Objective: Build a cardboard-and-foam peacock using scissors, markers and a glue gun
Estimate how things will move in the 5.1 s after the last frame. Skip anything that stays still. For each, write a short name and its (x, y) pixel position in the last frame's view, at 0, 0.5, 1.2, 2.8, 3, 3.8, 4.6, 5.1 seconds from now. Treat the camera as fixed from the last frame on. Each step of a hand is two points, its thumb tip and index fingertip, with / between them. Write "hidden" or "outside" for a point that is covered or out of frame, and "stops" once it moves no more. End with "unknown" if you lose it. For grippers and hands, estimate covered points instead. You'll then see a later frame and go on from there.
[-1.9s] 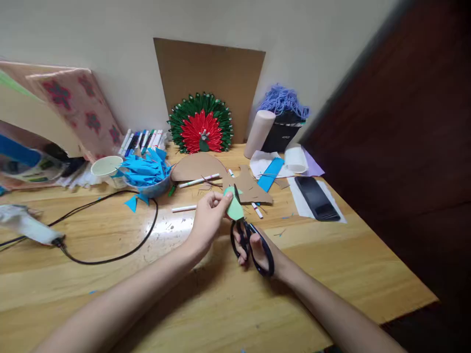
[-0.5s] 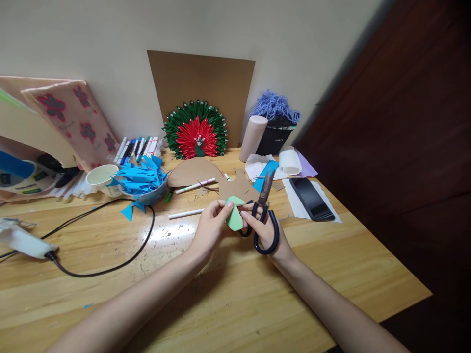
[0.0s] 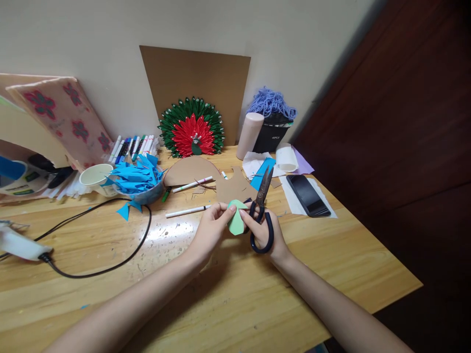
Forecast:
green bird-shaped cutout: (236, 218) (229, 212) (234, 212) (223, 204) (223, 203) (227, 208) (210, 228) (191, 250)
black scissors: (258, 210) (268, 199) (264, 200) (258, 207) (257, 207) (264, 205) stops
left hand: (239, 204)/(239, 214) (233, 199)/(230, 207) (236, 203)/(246, 211) (216, 198)/(230, 201) (216, 199)/(230, 201) (222, 200)/(236, 205) (210, 225)/(209, 238) (183, 285)/(183, 238)
right hand: (239, 208)/(239, 213) (249, 198)/(253, 205) (243, 201)/(248, 201) (266, 193)/(238, 211) (265, 194)/(238, 210) (261, 196)/(262, 195) (232, 215)/(224, 216) (206, 252)/(208, 259)

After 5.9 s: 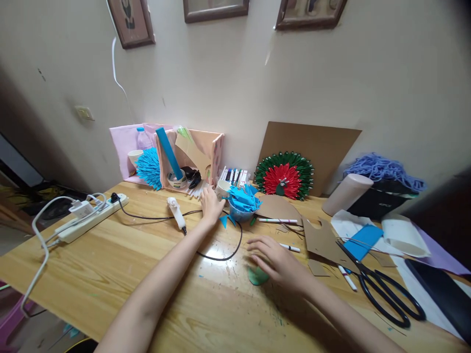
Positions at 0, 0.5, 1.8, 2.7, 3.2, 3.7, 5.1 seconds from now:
white paper cup: (222, 190) (219, 192) (214, 227) (218, 194) stops
white hot glue gun: (176, 212) (176, 212) (176, 212) (176, 212) (176, 212) hidden (334, 231)
left hand: (223, 198)/(214, 188) (218, 199)/(220, 198) (215, 236)/(224, 236) (219, 199)/(219, 197) (219, 226)/(220, 220) unknown
right hand: (254, 255)/(247, 253) (237, 227)/(230, 217) (221, 228)/(218, 227) (268, 237)/(267, 240) (271, 233)/(268, 236) (267, 273)/(257, 274) (315, 234)/(305, 232)

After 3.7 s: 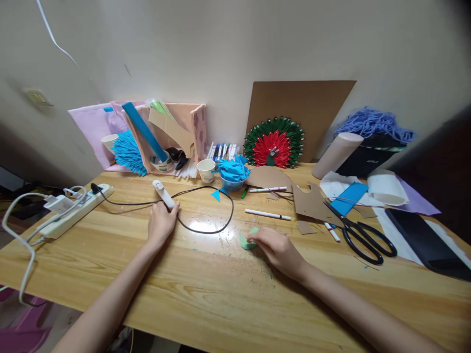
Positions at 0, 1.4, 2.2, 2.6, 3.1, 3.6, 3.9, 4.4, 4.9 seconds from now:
green bird-shaped cutout: (249, 239) (251, 236) (251, 236) (251, 236) (251, 236) (253, 231) (249, 226) (243, 216) (251, 228)
white hot glue gun: hidden (319, 190) (319, 222) (319, 223) (313, 223) (304, 227) (309, 225) (307, 227) (298, 237)
blue foam triangle: (216, 195) (216, 195) (219, 227) hidden hidden hidden hidden hidden hidden
blue foam triangle: (224, 191) (224, 191) (228, 223) hidden hidden hidden hidden hidden hidden
right hand: (256, 239)/(247, 241) (300, 196)/(291, 195) (304, 228)/(297, 246) (304, 228)/(290, 225) (298, 229)/(286, 229) (292, 236)/(292, 253) (296, 233)/(289, 238) (297, 233)/(288, 237) (288, 249)/(281, 254)

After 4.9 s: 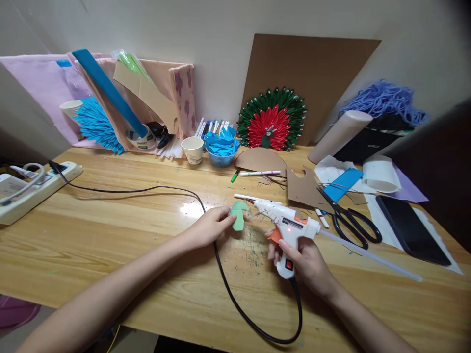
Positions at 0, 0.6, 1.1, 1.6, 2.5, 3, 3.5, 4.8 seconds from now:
green bird-shaped cutout: (238, 216) (238, 216) (239, 217) (239, 217) (178, 197) (73, 229) (166, 201) (233, 204)
white hot glue gun: (288, 228) (283, 230) (283, 230) (283, 230) (258, 193) (128, 180) (123, 176) (123, 176)
left hand: (238, 215)/(231, 226) (238, 216)/(232, 227) (238, 217)/(231, 227) (238, 217)/(231, 228) (180, 197)/(177, 209) (75, 230)/(80, 247) (163, 204)/(165, 219) (230, 203)/(229, 212)
right hand: (276, 239)/(268, 242) (271, 241)/(275, 262) (271, 240)/(276, 259) (272, 240)/(279, 260) (245, 201)/(235, 202) (107, 186)/(122, 191) unknown

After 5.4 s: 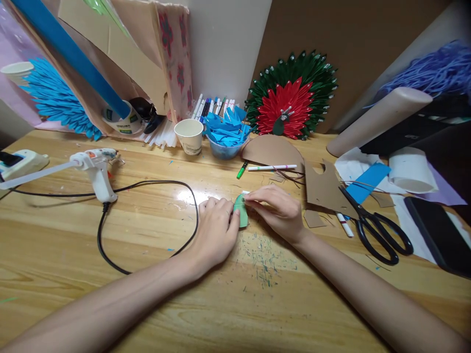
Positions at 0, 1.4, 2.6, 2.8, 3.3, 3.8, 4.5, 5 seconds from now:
right hand: (251, 203)/(244, 201) (253, 205)/(246, 207) (255, 204)/(248, 202) (253, 203)/(247, 199) (250, 205)/(242, 200) (257, 201)/(253, 185) (249, 196)/(248, 201) (250, 198)/(252, 207)

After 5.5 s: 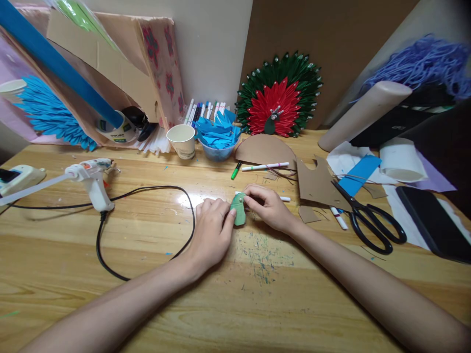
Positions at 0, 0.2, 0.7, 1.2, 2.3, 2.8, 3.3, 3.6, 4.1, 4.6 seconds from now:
green bird-shaped cutout: (238, 209) (238, 209) (238, 210) (236, 208) (234, 207) (234, 208) (235, 210) (234, 210) (229, 204) (213, 192)
left hand: (234, 210)/(233, 222) (234, 210)/(232, 221) (235, 211)/(232, 222) (232, 208)/(230, 220) (230, 207)/(229, 219) (231, 209)/(230, 220) (233, 210)/(231, 222) (230, 209)/(229, 221) (224, 205)/(226, 216) (208, 195)/(214, 208)
right hand: (243, 198)/(246, 207) (244, 196)/(245, 206) (244, 198)/(247, 208) (245, 198)/(244, 197) (248, 193)/(248, 194) (244, 198)/(242, 197) (243, 199)/(243, 200) (244, 199)/(244, 202) (246, 198)/(246, 199) (255, 183)/(257, 182)

